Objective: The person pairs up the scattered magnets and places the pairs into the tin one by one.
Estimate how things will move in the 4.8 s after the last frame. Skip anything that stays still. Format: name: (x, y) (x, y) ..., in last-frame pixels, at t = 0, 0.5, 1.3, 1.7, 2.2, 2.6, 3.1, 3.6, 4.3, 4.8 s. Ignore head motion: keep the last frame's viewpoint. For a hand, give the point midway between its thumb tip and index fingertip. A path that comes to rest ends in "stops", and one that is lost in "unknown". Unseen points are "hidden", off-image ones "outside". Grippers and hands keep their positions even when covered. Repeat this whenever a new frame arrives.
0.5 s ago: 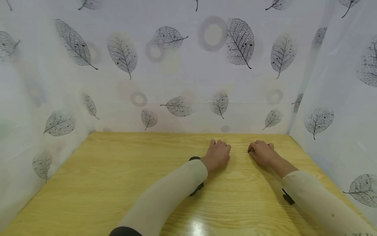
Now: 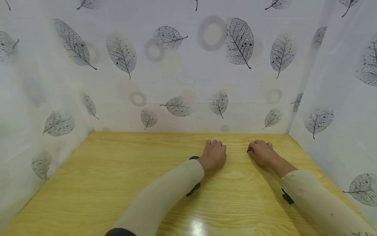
small black magnet: (248, 151) (246, 152) (241, 153) (237, 154) (230, 154) (228, 155) (227, 155) (225, 155) (225, 154) (221, 154)
left hand: (224, 154) (221, 155) (221, 156) (221, 156) (221, 156) (221, 156) (221, 156) (221, 156) (214, 160) (208, 164)
right hand: (248, 152) (246, 153) (240, 154) (237, 154) (230, 155) (227, 154) (226, 155) (223, 155) stops

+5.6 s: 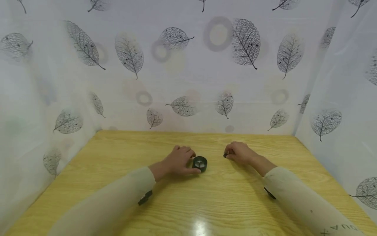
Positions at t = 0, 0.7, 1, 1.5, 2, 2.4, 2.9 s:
small black magnet: (226, 155) (226, 156) (226, 155) (222, 153) (219, 152) (212, 153) hidden
small black magnet: (224, 156) (225, 157) (225, 156) (220, 154) (217, 153) (211, 154) hidden
right hand: (225, 156) (227, 157) (227, 156) (223, 155) (220, 153) (213, 155) (206, 161)

